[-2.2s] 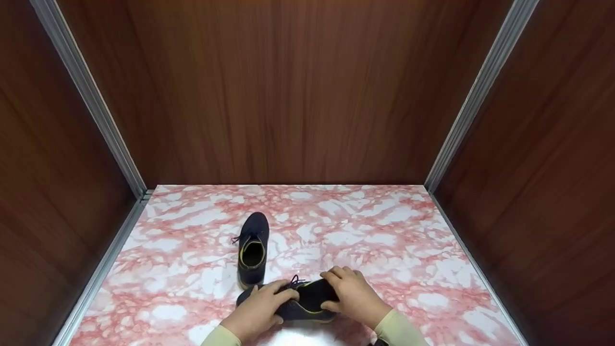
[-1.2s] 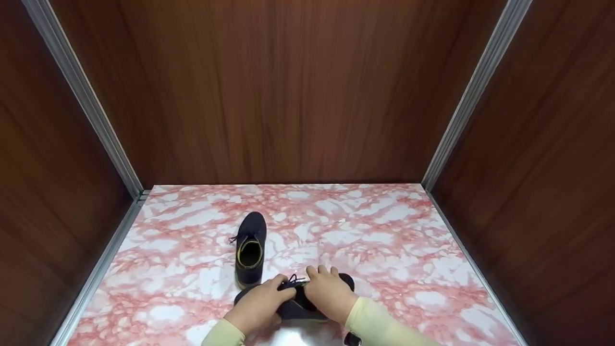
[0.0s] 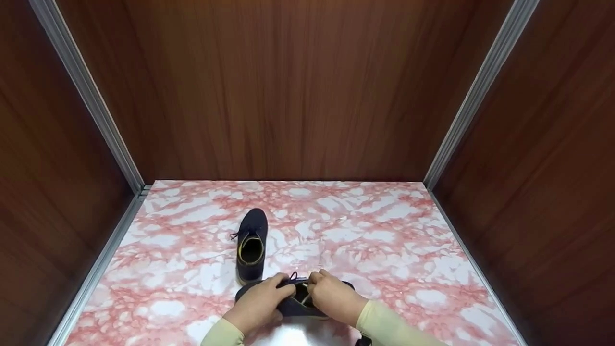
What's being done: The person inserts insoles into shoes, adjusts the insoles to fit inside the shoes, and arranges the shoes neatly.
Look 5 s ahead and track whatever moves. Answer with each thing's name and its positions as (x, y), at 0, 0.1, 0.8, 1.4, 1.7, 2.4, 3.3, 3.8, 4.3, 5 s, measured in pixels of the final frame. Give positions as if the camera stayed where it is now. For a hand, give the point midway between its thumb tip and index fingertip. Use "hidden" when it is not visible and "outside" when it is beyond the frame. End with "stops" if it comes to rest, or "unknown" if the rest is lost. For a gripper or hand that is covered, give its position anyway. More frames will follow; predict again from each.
black insole: (322, 292) (322, 291) (304, 292) (327, 293) (327, 289) (324, 292) (305, 293) (303, 293) (308, 292) (310, 292)

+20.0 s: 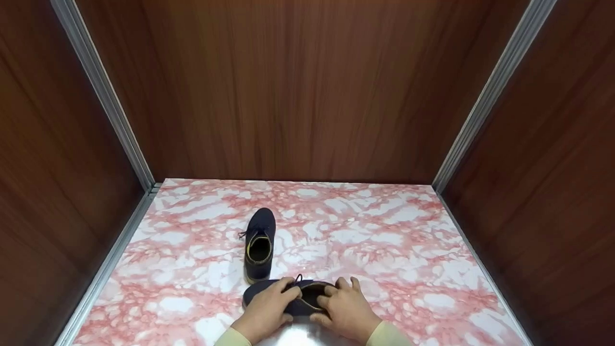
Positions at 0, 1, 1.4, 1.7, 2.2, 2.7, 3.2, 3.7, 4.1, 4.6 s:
navy shoe with yellow trim: (296, 303) (296, 304) (297, 304) (305, 314) (315, 298) (314, 289) (314, 283) stops
left hand: (301, 305) (302, 307) (304, 308) (308, 319) (312, 299) (319, 285) (319, 275) (318, 271) stops
right hand: (321, 308) (331, 311) (325, 313) (331, 294) (335, 302) (326, 288) (328, 276) (328, 274) (331, 275) (318, 266)

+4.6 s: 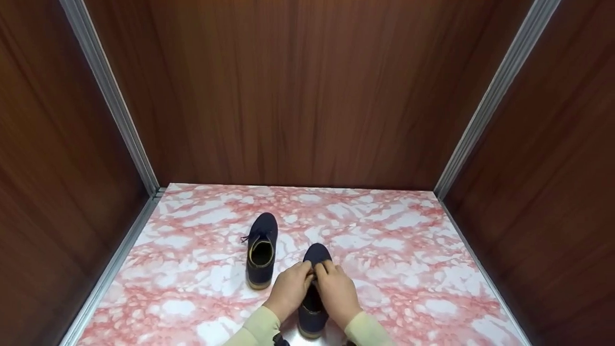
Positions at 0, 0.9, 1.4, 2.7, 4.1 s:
navy shoe with yellow trim: (314, 286) (316, 286) (314, 286) (318, 286) (323, 267)
left hand: (317, 272) (314, 268) (313, 270) (316, 266) (273, 258)
right hand: (320, 270) (326, 275) (319, 271) (329, 268) (326, 283)

